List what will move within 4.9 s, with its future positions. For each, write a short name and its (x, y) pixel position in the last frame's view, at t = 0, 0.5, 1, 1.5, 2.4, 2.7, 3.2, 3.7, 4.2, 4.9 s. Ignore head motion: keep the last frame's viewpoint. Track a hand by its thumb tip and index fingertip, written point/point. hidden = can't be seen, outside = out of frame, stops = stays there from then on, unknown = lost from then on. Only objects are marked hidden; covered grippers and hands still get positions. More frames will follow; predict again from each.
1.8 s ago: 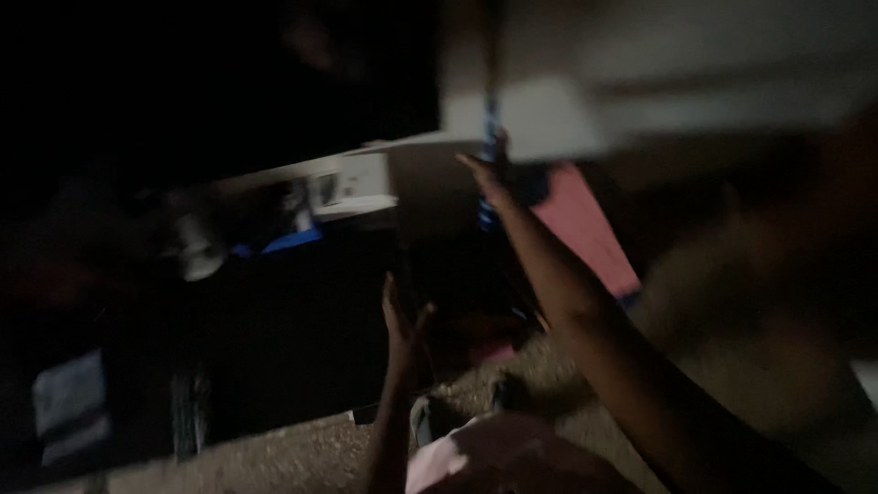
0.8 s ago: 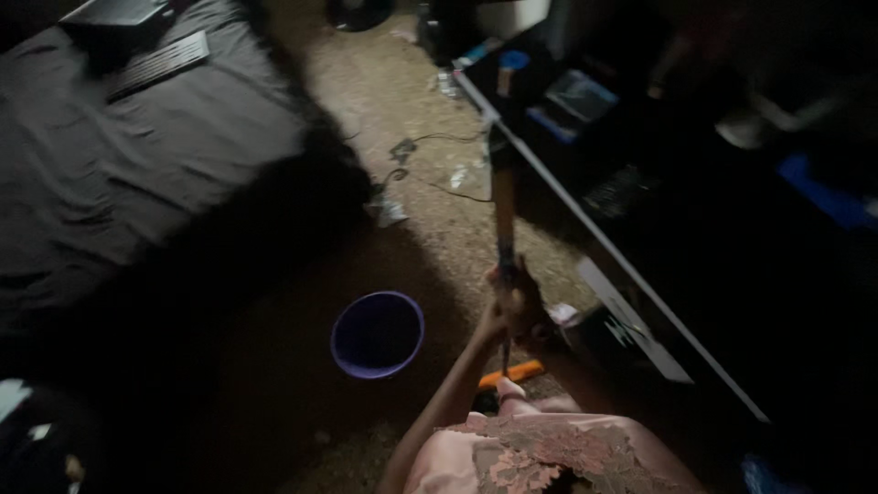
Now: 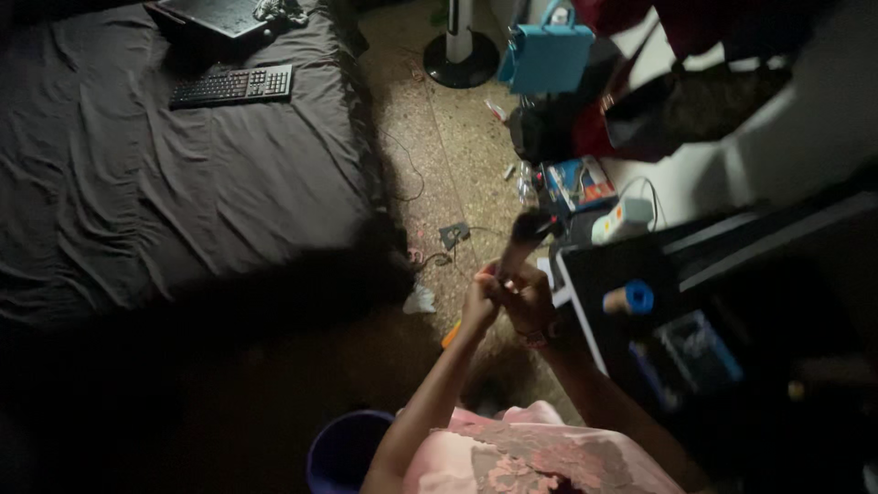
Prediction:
broom with blue striped handle and orange head: (497, 284) (464, 110) outside outside outside outside outside outside outside outside
left hand: (507, 286)/(508, 269) (491, 130)/(485, 126) (476, 14)/(473, 21) outside outside outside outside outside outside outside
right hand: (485, 281)/(488, 276) (440, 65)/(449, 63) outside outside outside outside outside outside outside outside

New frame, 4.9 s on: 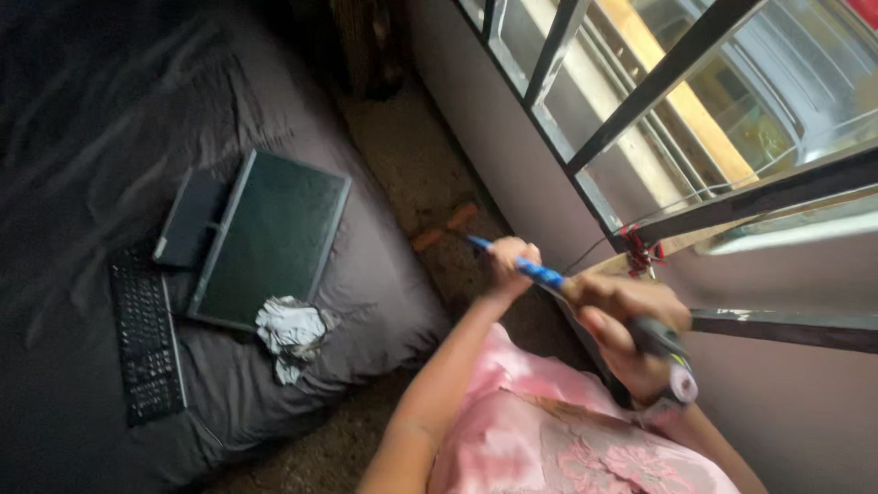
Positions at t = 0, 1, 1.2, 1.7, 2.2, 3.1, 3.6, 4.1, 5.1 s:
broom with blue striped handle and orange head: (519, 262) (512, 216) (483, 228) (589, 295) (498, 206) (546, 142) (637, 250) (650, 229) (533, 367)
left hand: (531, 246)/(521, 264) (520, 205)/(514, 212) (491, 221)/(484, 214) (602, 282)/(586, 292) (492, 186)/(489, 194) (539, 141)/(532, 152) (636, 258)/(626, 253) (648, 234)/(641, 237) (535, 362)/(533, 351)
right hand: (574, 304)/(589, 321) (558, 244)/(562, 244) (499, 278)/(508, 278) (631, 284)/(667, 308) (525, 257)/(535, 258) (588, 137)/(608, 147) (688, 242)/(703, 252) (719, 206)/(728, 233) (545, 424)/(550, 443)

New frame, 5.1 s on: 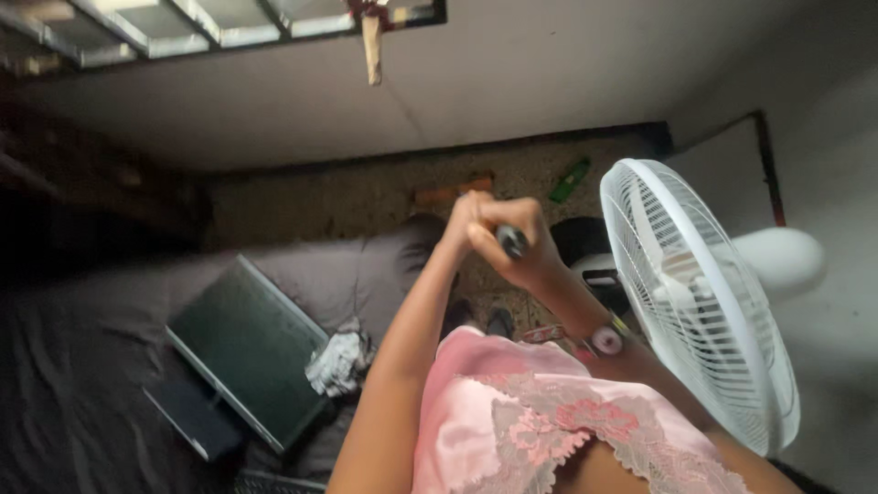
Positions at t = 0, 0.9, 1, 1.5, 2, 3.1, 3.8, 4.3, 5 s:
broom with blue striped handle and orange head: (479, 217) (539, 201) (556, 202) (562, 166) (494, 178) (603, 176) (599, 169) (401, 195) (337, 307)
white pedestal fan with black base: (672, 295) (672, 295) (672, 295) (672, 295) (672, 295) (703, 258) (685, 284) stops
left hand: (501, 215)/(492, 211) (546, 242)/(544, 240) (550, 240)/(552, 239) (551, 211)/(546, 224) (500, 175)/(486, 197) (589, 196)/(575, 204) (582, 192)/(574, 197) (409, 180)/(409, 201) (352, 287)/(338, 288)
right hand: (476, 230)/(499, 236) (526, 200)/(544, 218) (545, 184)/(560, 208) (537, 157)/(550, 156) (626, 207)/(639, 184) (726, 236)/(819, 197) (700, 257)/(717, 253) (513, 232)/(515, 228) (464, 261)/(464, 256)

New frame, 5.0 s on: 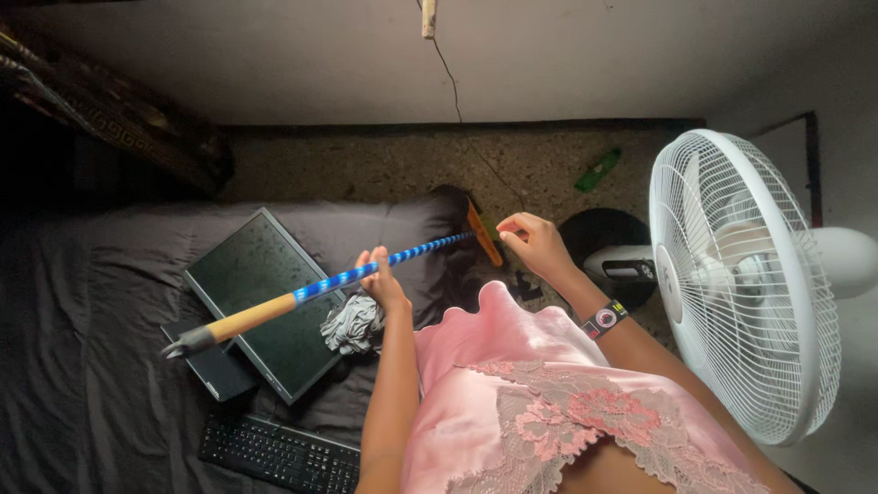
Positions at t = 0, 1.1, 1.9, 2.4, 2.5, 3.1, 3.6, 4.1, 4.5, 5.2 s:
broom with blue striped handle and orange head: (370, 269) (507, 246) (507, 246) (507, 246) (507, 246) (507, 246) (374, 184) (607, 187) (768, 245) outside
white pedestal fan with black base: (713, 277) (739, 296) (690, 297) (758, 348) (767, 356) (785, 327) (820, 353) stops
left hand: (381, 252)/(365, 252) (837, 260)/(764, 220) (703, 286)/(721, 300) (788, 307)/(824, 332) (807, 312)/(853, 335) (624, 283)/(626, 280) (380, 197)/(341, 214) (612, 205)/(607, 202) (724, 273)/(711, 266) outside/(857, 176)
right hand: (503, 233)/(502, 229) (810, 393)/(804, 382) outside outside outside (877, 339)/outside (408, 210)/(409, 167) (674, 184)/(681, 195) outside outside

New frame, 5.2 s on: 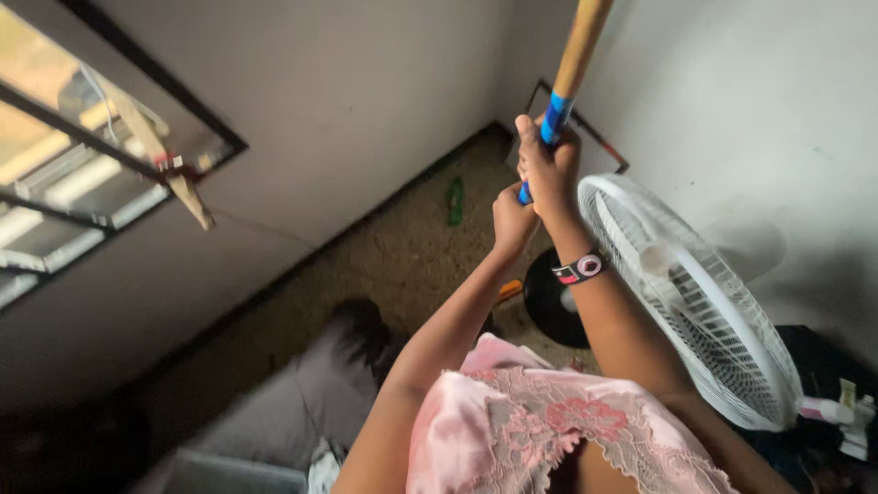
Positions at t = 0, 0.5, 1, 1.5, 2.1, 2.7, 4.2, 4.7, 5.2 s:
broom with blue striped handle and orange head: (530, 185) (531, 128) (495, 185) (493, 249) (481, 215) (520, 315) (494, 330) (566, 348) (573, 350)
green plastic bottle: (456, 200) (456, 200) (456, 200) (440, 251) (451, 296) (464, 368) (567, 450) stops
left hand: (543, 190)/(534, 194) (550, 132)/(540, 117) (503, 178)/(502, 171) (529, 251)/(514, 249) (500, 218)/(497, 211) (546, 317)/(533, 322) (518, 345)/(526, 352) (621, 390)/(605, 394) (646, 423)/(639, 425)
right hand: (521, 119)/(534, 138) (553, 44)/(556, 39) (493, 175)/(501, 188) (514, 227)/(513, 238) (485, 217)/(488, 223) (537, 313)/(536, 327) (552, 427)/(560, 427) (636, 431)/(657, 448) outside

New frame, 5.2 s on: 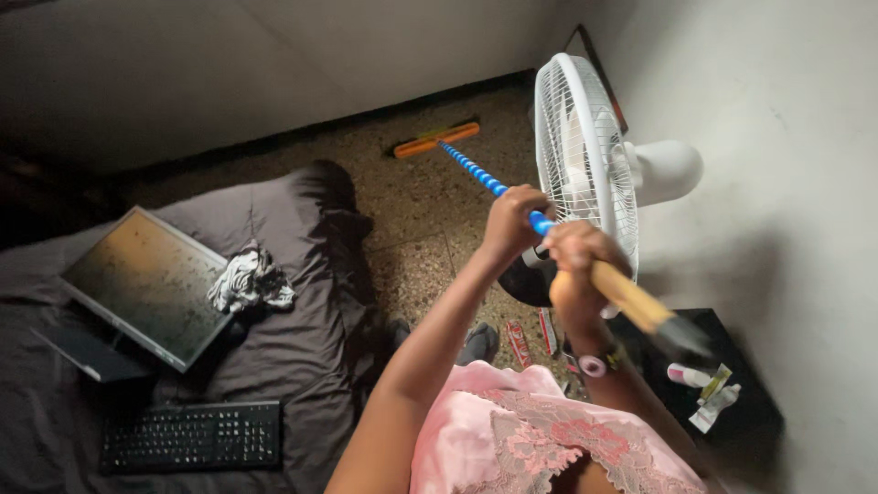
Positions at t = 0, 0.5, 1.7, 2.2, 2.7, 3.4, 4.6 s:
broom with blue striped handle and orange head: (514, 203) (442, 258) (451, 350) (525, 395) (550, 407) (671, 458) outside
left hand: (551, 217)/(544, 217) (470, 261)/(464, 264) (476, 347)/(471, 340) (546, 378)/(538, 368) (563, 401)/(552, 393) (666, 458)/(652, 442) outside
right hand: (574, 241)/(576, 257) (483, 277)/(487, 290) (455, 386)/(466, 401) (597, 478)/(611, 481) (591, 430)/(594, 457) outside outside

